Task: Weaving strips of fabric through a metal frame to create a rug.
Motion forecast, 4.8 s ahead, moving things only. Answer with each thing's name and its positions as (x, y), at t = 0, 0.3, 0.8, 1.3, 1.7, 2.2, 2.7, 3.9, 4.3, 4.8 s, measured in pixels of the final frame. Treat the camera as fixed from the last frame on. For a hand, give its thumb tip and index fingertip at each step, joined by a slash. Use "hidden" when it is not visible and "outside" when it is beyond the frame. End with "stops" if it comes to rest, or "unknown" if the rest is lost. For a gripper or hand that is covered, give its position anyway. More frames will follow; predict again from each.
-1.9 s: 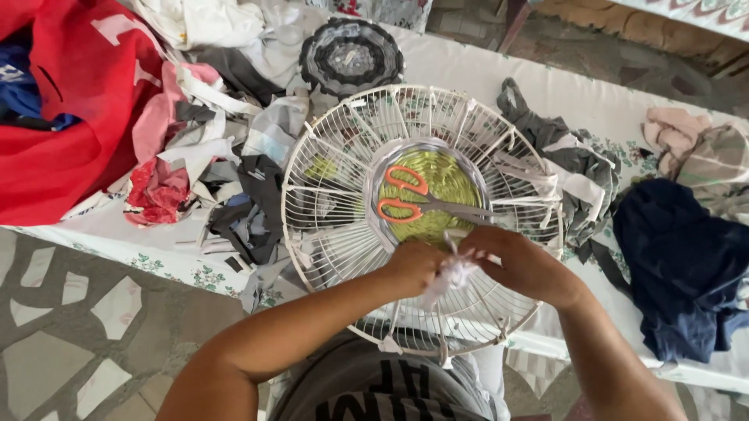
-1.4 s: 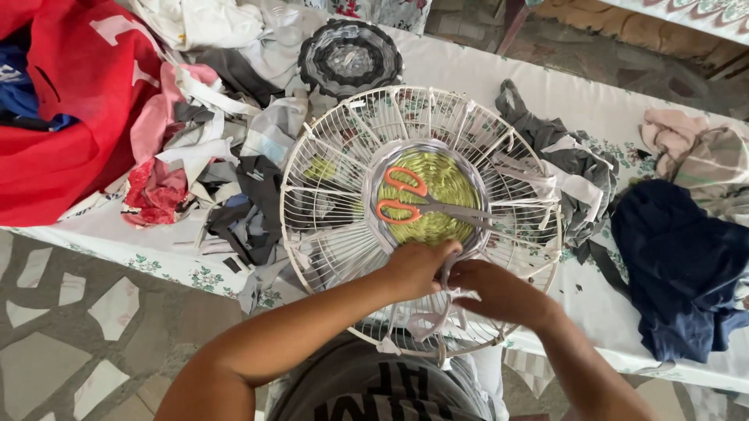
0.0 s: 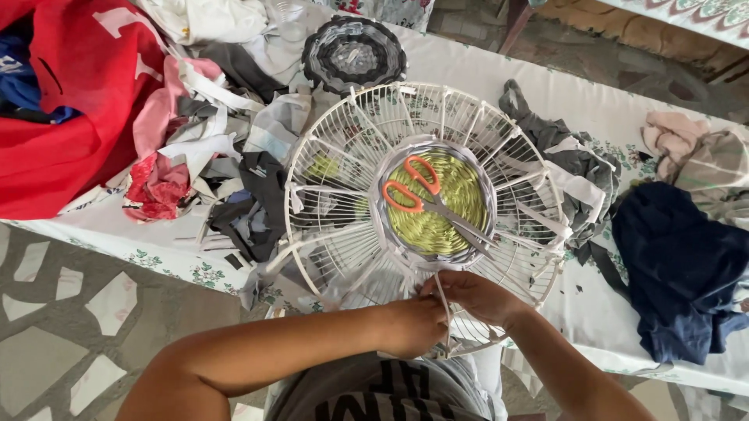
orange-handled scissors: (434, 205) (434, 205) (434, 205) (434, 205) (434, 205) (434, 205) (434, 205) (434, 205) (430, 189) (433, 178)
pale lilac fabric strip: (428, 285) (427, 294) (423, 305) (421, 310) (471, 296) (487, 264) (531, 209) (469, 276) stops
left hand: (433, 341)/(433, 334) (423, 340)/(424, 340) (390, 304)/(387, 306) (400, 314)/(415, 297) (395, 311)/(397, 304) (435, 282)/(446, 244) (417, 285)/(428, 278) (451, 281)/(447, 278) (452, 274)/(447, 281) (447, 252)/(448, 252)
right hand: (437, 292)/(423, 293) (431, 289)/(424, 288) (428, 291)/(419, 287) (431, 293)/(419, 278) (483, 278)/(472, 274) (526, 246)/(504, 232) (584, 133)/(575, 128) (470, 220)/(462, 211) (448, 213)/(456, 196) (493, 220)/(484, 213)

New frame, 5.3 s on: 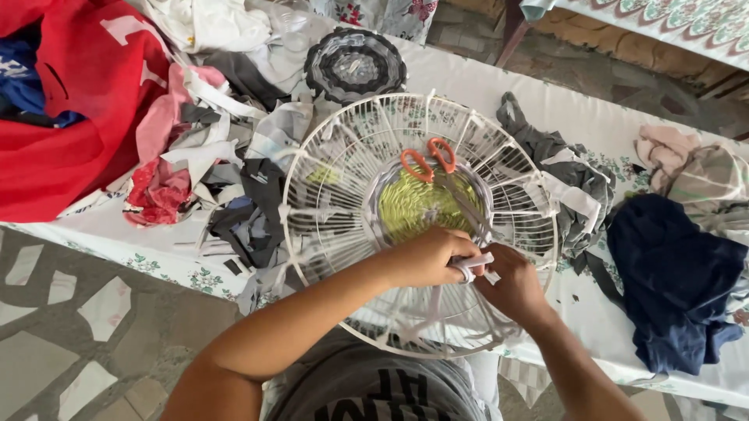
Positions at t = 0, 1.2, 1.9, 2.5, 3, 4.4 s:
pale lilac fabric strip: (470, 265) (451, 255) (460, 304) (452, 304) (433, 299) (561, 241)
left hand: (460, 280)/(473, 270) (445, 276)/(456, 251) (451, 311)/(457, 304) (449, 330)/(452, 323) (423, 315)/(427, 319) (404, 279)/(403, 281)
right hand: (467, 273)/(479, 267) (461, 268)/(457, 255) (454, 293)/(461, 291) (448, 289)/(445, 288) (436, 280)/(433, 275) (670, 177)/(661, 173)

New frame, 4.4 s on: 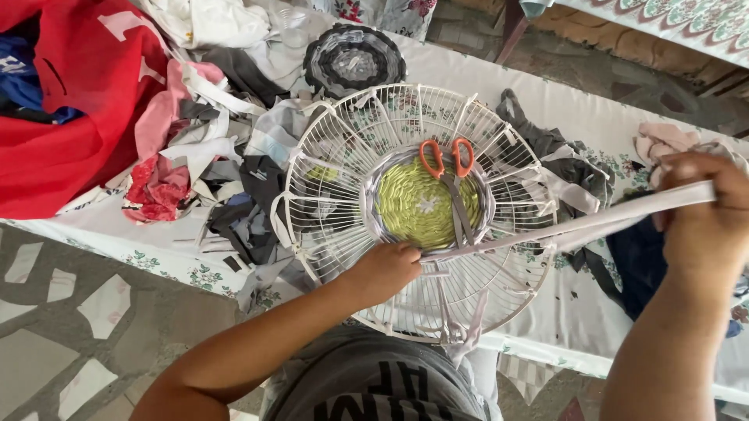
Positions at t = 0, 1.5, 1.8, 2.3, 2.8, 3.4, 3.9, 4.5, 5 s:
pale lilac fabric strip: (562, 232) (466, 291) (472, 304) (472, 304) (471, 300) (468, 307) (497, 290) stops
long grey fabric strip: hidden (269, 277) (269, 277) (294, 250) (308, 231) (452, 228) (449, 208) (427, 236) (437, 237)
left hand: (405, 272)/(404, 273) (432, 274)/(436, 262) (356, 249)/(362, 240) (292, 245)/(292, 240) (323, 195)/(326, 186) (463, 208)/(478, 199) (406, 206)/(411, 200) (416, 236)/(406, 226) (421, 241)/(433, 236)
right hand: (671, 166)/(663, 162) (447, 262)/(446, 260) (451, 262)/(449, 260) (455, 261)/(453, 258) (458, 255)/(459, 251) (428, 249)/(424, 251) (509, 217)/(496, 225) (453, 237)/(453, 225) (431, 244)/(454, 218)

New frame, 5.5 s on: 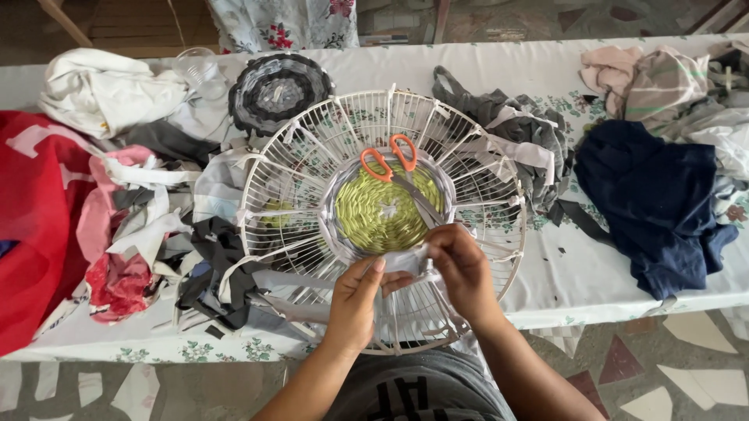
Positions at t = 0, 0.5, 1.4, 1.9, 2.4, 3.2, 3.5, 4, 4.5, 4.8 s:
long grey fabric strip: (400, 262) (399, 273) (413, 245) (407, 270) (420, 271) (419, 222) (410, 242) (415, 259) (334, 255) (381, 259)
left hand: (380, 267)/(395, 259) (409, 276)/(411, 267) (372, 247)/(374, 252) (413, 232)/(405, 226) (422, 265)/(421, 275) (384, 205)/(370, 215) (403, 209)/(393, 215) (407, 260)/(399, 261) (323, 225)/(327, 233) (380, 260)/(380, 245)
right hand: (429, 251)/(426, 250) (435, 260)/(433, 243) (507, 205)/(507, 208) (435, 274)/(438, 277) (433, 284)/(446, 284) (512, 222)/(509, 242) (449, 253)/(451, 242) (452, 259)/(456, 263) (528, 216)/(528, 227) (534, 180)/(528, 183)

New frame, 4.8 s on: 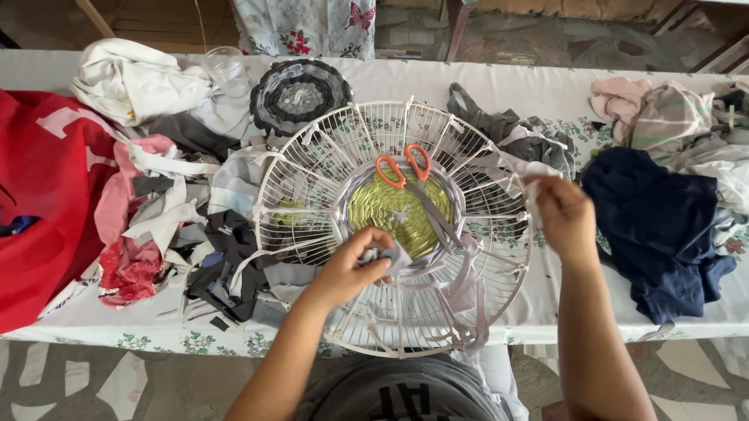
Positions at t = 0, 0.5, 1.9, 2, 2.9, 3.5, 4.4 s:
long grey fabric strip: (389, 258) (392, 270) (416, 264) (416, 257) (415, 236) (408, 264) (425, 278)
left hand: (387, 260)/(388, 246) (383, 271)/(404, 261) (368, 270)/(354, 278) (353, 259)/(342, 272) (321, 236)/(331, 223) (341, 245)/(337, 228) (403, 288)/(400, 285)
right hand: (537, 192)/(531, 194) (556, 209)/(542, 203) (489, 236)/(494, 226) (490, 223)/(504, 221) (509, 239)/(512, 228) (475, 247)/(472, 234) (456, 281)/(446, 273)

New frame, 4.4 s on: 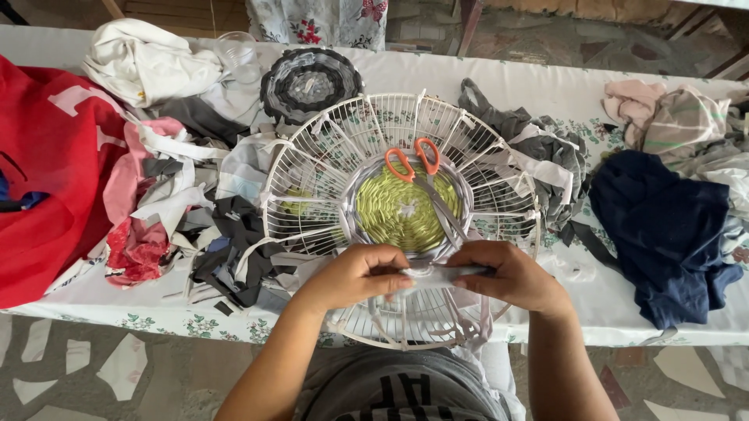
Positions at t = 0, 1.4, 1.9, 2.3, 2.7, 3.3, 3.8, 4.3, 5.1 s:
orange-handled scissors: (426, 184) (426, 184) (426, 184) (426, 184) (426, 184) (426, 184) (426, 184) (426, 184) (471, 199)
long grey fabric strip: (431, 276) (462, 243) (432, 243) (458, 261) (505, 265) (374, 294) (416, 292) (393, 296) (395, 322)
left hand: (409, 284)/(406, 282) (420, 260)/(420, 214) (445, 289)/(456, 289) (441, 291)/(449, 268) (372, 300)/(377, 291) (294, 233)/(300, 228) (413, 275)/(409, 263) (384, 253)/(386, 240) (385, 287)/(398, 282)
right hand: (462, 279)/(453, 271) (507, 226)/(489, 193) (486, 250)/(486, 229) (511, 242)/(513, 238) (613, 198)/(605, 189) (457, 237)/(457, 224) (424, 264)/(422, 259) (444, 180)/(434, 169) (499, 200)/(476, 160)

